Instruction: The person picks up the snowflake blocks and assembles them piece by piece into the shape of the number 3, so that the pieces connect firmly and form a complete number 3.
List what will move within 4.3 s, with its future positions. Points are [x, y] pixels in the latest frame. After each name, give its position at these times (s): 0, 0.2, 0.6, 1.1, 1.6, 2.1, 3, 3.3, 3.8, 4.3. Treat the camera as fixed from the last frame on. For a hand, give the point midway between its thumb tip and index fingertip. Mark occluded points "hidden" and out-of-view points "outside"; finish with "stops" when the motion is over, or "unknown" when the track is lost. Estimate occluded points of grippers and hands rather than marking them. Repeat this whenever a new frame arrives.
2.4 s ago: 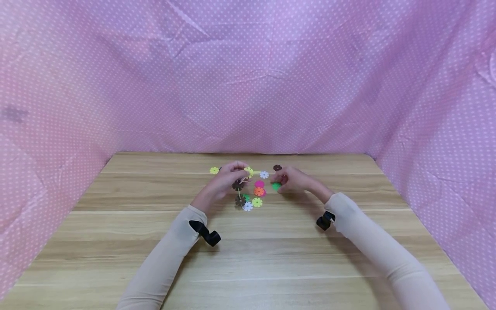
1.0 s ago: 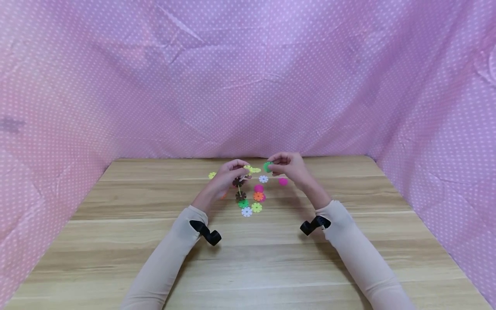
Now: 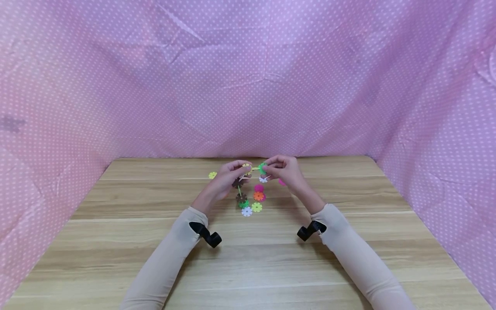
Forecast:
green snowflake block: [263, 169] [262, 169] [262, 170] [261, 167] [254, 163] stops
orange snowflake block: [258, 195] [258, 195] [258, 195] [258, 195] [258, 195] [258, 195] [261, 198] [265, 194] [265, 166] [263, 165]
right hand: [262, 167] [262, 168] [261, 168] [262, 164] [258, 172] [257, 193] [260, 200] [263, 194] [265, 166] [263, 166]

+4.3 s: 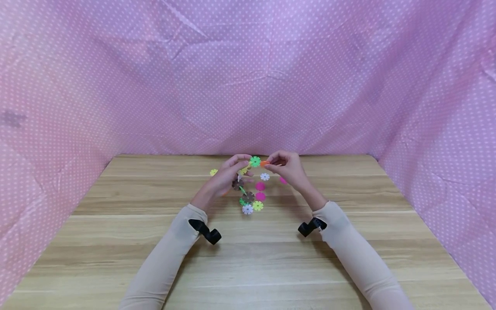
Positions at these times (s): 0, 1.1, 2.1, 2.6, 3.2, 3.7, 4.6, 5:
chain of linked snowflake blocks: [239, 180] [246, 193] [239, 191] [238, 192] [238, 190] [233, 186] [229, 186] [228, 188]
green snowflake block: [255, 162] [253, 169] [252, 171] [252, 170] [252, 170] [243, 166] [241, 165] [238, 166]
orange snowflake block: [265, 163] [262, 169] [261, 172] [260, 172] [259, 172] [251, 167] stops
left hand: [248, 160] [250, 168] [250, 171] [250, 170] [250, 169] [243, 167] stops
right hand: [265, 164] [259, 169] [258, 173] [258, 172] [256, 172] [261, 182] [255, 208] [259, 208]

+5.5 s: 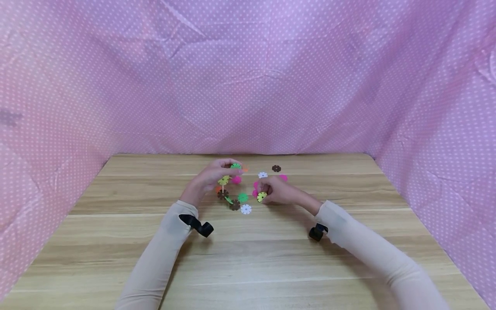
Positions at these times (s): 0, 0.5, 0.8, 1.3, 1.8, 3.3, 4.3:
yellow snowflake block: [261, 197] [262, 173] [259, 168] [258, 167] [256, 168] [256, 169] [248, 165]
right hand: [259, 200] [260, 172] [258, 167] [256, 167] [254, 168] [256, 168] [254, 183]

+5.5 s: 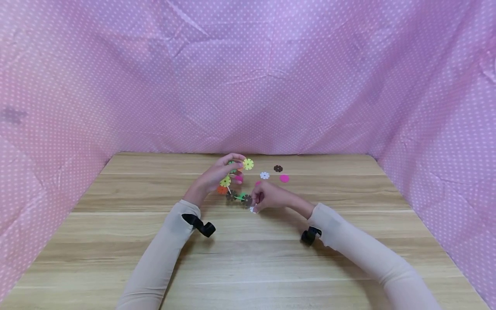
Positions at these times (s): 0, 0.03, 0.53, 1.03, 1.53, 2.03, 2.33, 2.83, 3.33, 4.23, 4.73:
chain of linked snowflake blocks: [227, 188] [227, 188] [231, 189] [235, 193] [237, 195] [240, 195] [240, 196] [237, 198] [238, 201] [237, 201] [234, 201]
green snowflake block: [232, 167] [232, 167] [235, 173] [238, 176] [240, 178] [241, 178] [242, 179] [239, 182] [239, 185] [237, 185] [234, 184]
white snowflake block: [253, 209] [254, 208] [260, 208] [266, 176] [264, 168] [261, 168] [261, 168] [259, 172] [259, 174] [258, 175] [255, 174]
left hand: [242, 163] [242, 163] [243, 163] [245, 167] [247, 169] [247, 169] [248, 170] [248, 171] stops
right hand: [253, 211] [253, 211] [259, 209] [263, 176] [262, 169] [262, 169] [262, 169] [259, 172] [258, 175] [257, 176] [259, 182]

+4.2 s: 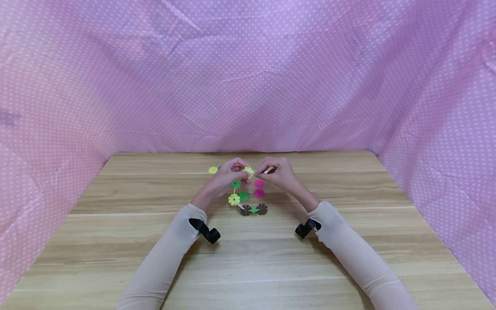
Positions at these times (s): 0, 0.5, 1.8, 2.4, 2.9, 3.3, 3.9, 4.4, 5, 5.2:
pink snowflake block: [259, 193] [259, 193] [262, 189] [264, 172] [263, 171] [263, 171] [262, 172] stops
right hand: [255, 175] [258, 181] [261, 190] [262, 171] [263, 172] [262, 171] stops

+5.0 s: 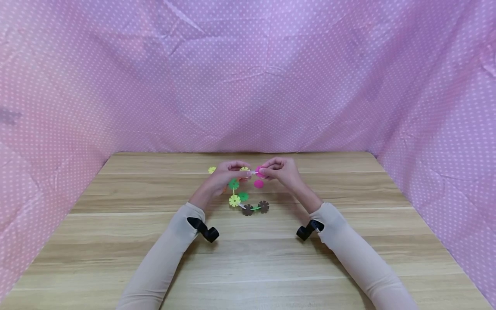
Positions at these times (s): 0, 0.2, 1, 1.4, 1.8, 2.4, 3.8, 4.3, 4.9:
pink snowflake block: [259, 183] [259, 183] [259, 183] [259, 183] [258, 184] [260, 187] [265, 169] stops
right hand: [260, 170] [259, 171] [264, 177] [260, 186] [258, 187] [259, 190] [264, 171] stops

